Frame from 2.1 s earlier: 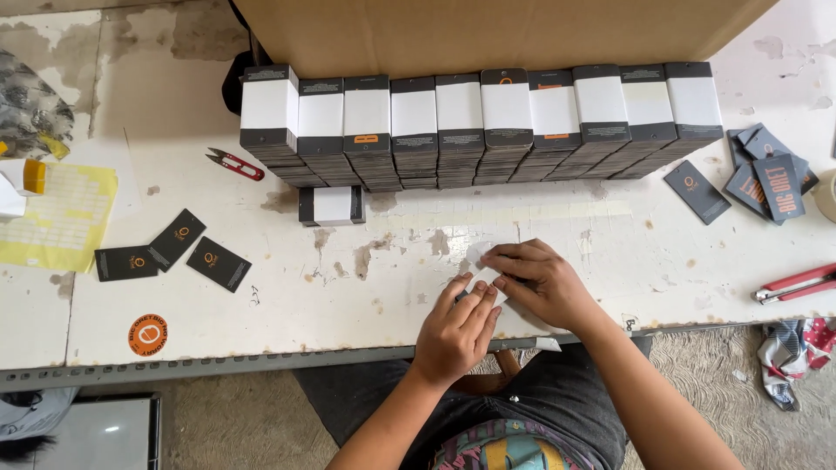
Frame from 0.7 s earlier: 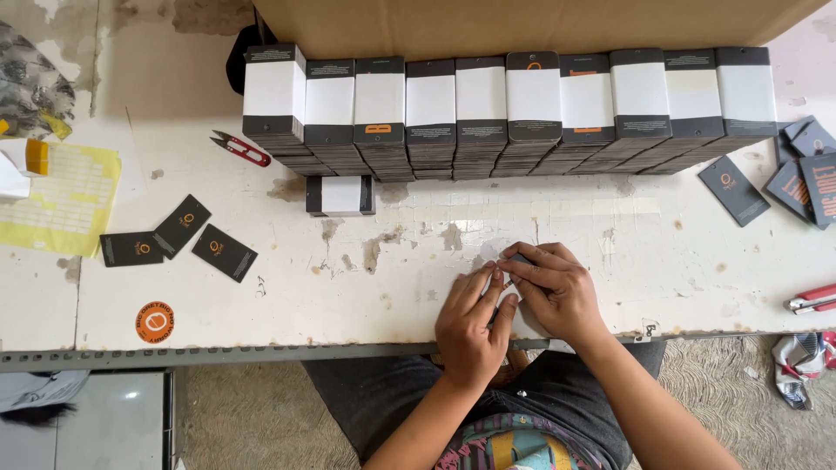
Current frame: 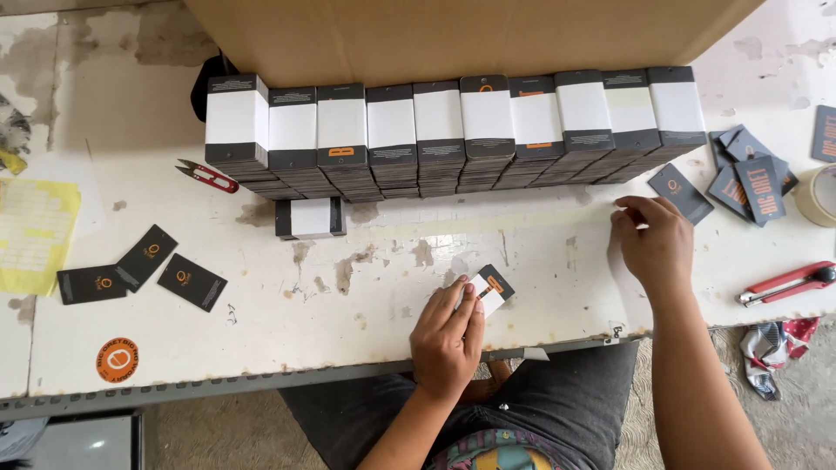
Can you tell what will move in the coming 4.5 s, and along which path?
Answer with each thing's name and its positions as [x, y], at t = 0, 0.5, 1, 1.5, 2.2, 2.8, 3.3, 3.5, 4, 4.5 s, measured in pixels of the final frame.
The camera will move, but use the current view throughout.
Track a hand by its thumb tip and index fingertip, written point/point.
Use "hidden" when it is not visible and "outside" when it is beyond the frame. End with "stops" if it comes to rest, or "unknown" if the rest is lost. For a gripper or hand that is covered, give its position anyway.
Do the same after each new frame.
right hand: [624, 216]/[618, 205] [617, 213]/[612, 214] [628, 212]/[617, 210] [629, 211]/[616, 215] [619, 202]/[621, 211] [620, 207]/[616, 210] [620, 209]/[623, 212] [633, 215]/[620, 220] [612, 204]/[627, 216] [618, 201]/[634, 216]

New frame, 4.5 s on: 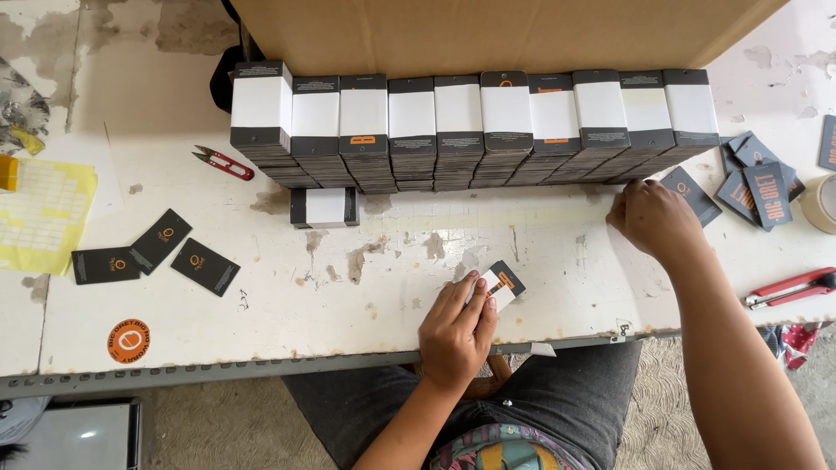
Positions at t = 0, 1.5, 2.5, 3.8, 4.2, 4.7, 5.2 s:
small piece of masking tape: hidden hidden hidden [595, 239] [502, 279] [500, 263] [500, 260]
left hand: [490, 299]/[485, 283] [489, 301]/[483, 283] [490, 302]/[483, 285] [487, 301]/[482, 286] [488, 304]/[486, 287] [497, 319]/[486, 293] [479, 312]/[480, 297]
right hand: [627, 201]/[642, 216] [628, 201]/[641, 216] [632, 203]/[628, 213] [616, 250]/[609, 248] [508, 299]/[515, 282] [500, 298]/[512, 272] [503, 303]/[515, 269]

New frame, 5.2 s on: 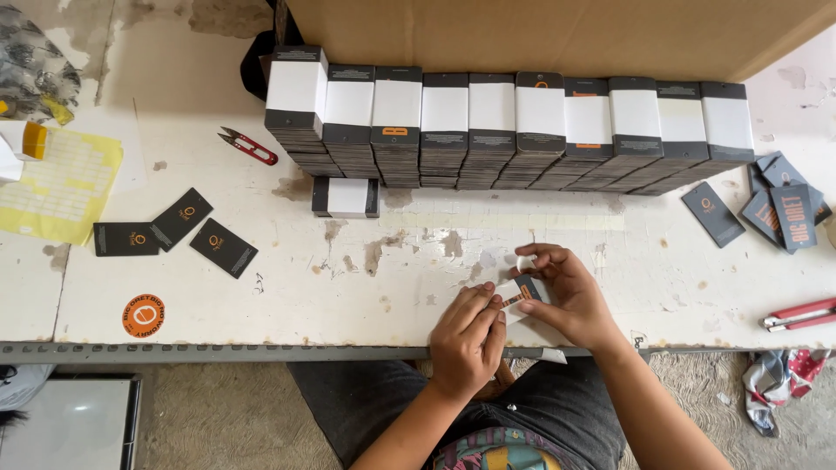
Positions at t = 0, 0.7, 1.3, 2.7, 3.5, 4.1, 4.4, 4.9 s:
small piece of masking tape: [522, 262] [509, 280] [510, 302] [501, 303] [512, 304] stops
left hand: [498, 313]/[500, 298] [497, 310]/[499, 300] [500, 309]/[500, 297] [499, 312]/[496, 292] [502, 315]/[500, 302] [509, 326]/[494, 297] stops
right hand: [523, 305]/[537, 272] [519, 300]/[519, 302] [517, 307]/[515, 309] [516, 310]/[505, 301] [538, 317]/[518, 288] [543, 317]/[503, 304] [559, 313]/[521, 303] [541, 320]/[551, 278]

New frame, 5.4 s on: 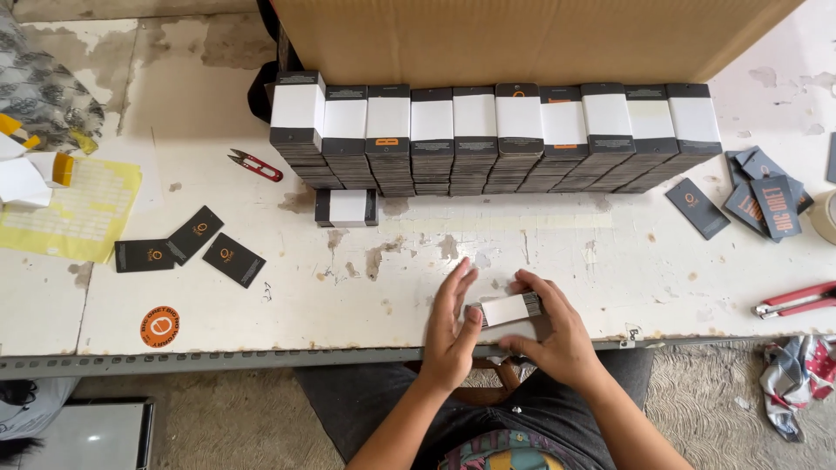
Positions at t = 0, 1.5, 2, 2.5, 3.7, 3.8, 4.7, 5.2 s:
stack of black cards with white paper band: [504, 311] [503, 307] [502, 293] [504, 294] [501, 295] [500, 294] [470, 271] [478, 274]
red utility knife: [798, 300] [798, 300] [795, 287] [678, 305] [521, 265] [526, 261] [545, 290] [552, 326]
left hand: [476, 310]/[466, 263] [509, 344]/[484, 271] [504, 322]/[487, 278] [506, 316]/[487, 285] [499, 318]/[485, 286] [499, 318]/[485, 286] [476, 299]/[477, 279] [475, 274]/[475, 228]
right hand: [498, 343]/[520, 274] [640, 270]/[639, 244] [757, 291]/[777, 267] [676, 323]/[687, 299] [543, 302]/[543, 274] [545, 301]/[547, 275] [556, 324]/[553, 294] [550, 339]/[553, 323]

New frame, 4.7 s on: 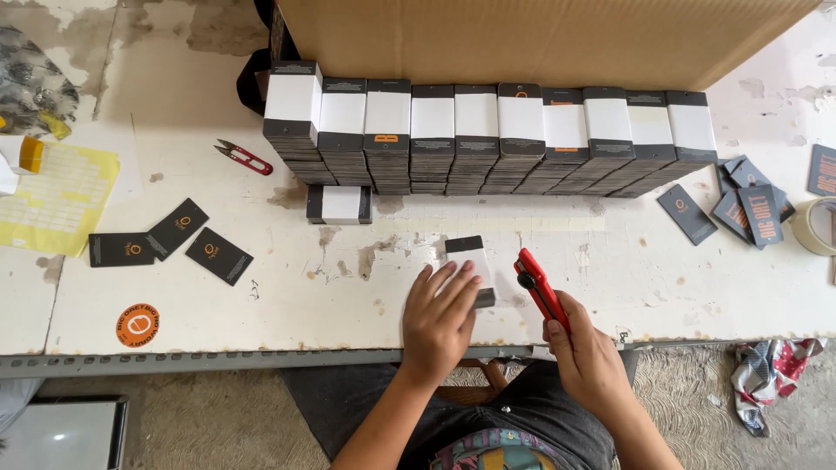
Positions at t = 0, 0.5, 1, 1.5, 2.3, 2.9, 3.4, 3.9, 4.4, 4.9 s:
stack of black cards with white paper band: [469, 272] [477, 275] [473, 298] [482, 302] [480, 303] [483, 303] [481, 303] [479, 304] [428, 277] [402, 259]
red utility knife: [543, 292] [549, 328] [558, 298] [549, 290] [507, 278] [470, 305] [484, 298] [510, 280] [558, 269] [559, 270]
left hand: [474, 300]/[477, 280] [474, 275]/[475, 229] [450, 304]/[479, 266] [479, 321]/[466, 285] [476, 322]/[463, 292] [472, 326]/[448, 307] [477, 325]/[456, 297] [477, 324]/[459, 293] [452, 319]/[422, 255] [406, 277]/[388, 236]
right hand: [554, 327]/[551, 297] [547, 341]/[550, 325] [565, 331]/[558, 334] [556, 332]/[560, 316] [524, 319]/[533, 314] [485, 345]/[493, 330] [499, 340]/[505, 333] [526, 320]/[538, 324] [569, 298]/[582, 278] [567, 287]/[589, 266]

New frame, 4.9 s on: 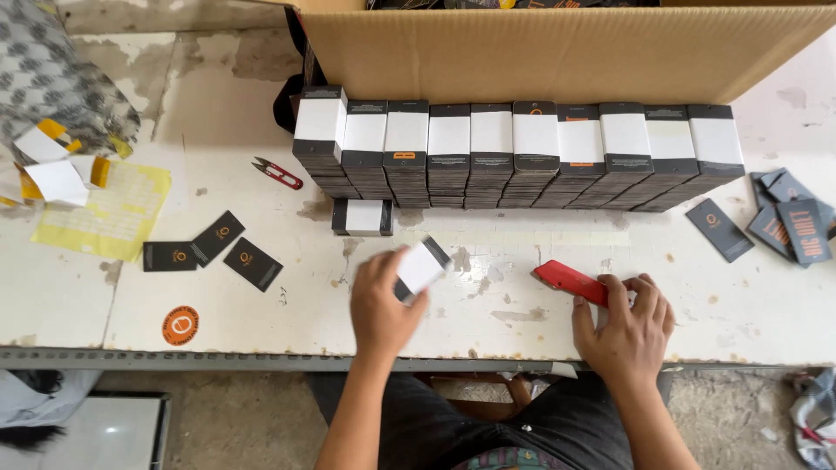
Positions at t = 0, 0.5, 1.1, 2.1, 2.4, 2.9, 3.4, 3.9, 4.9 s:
stack of black cards with white paper band: [418, 269] [374, 217] [356, 209] stops
left hand: [422, 286]/[405, 247] [383, 239]/[329, 204] [352, 229]/[328, 219] [390, 227]/[330, 228] [390, 227]/[332, 229] [382, 229]/[323, 214] [384, 228]/[324, 209] [381, 222]/[331, 209] [395, 219]/[326, 218]

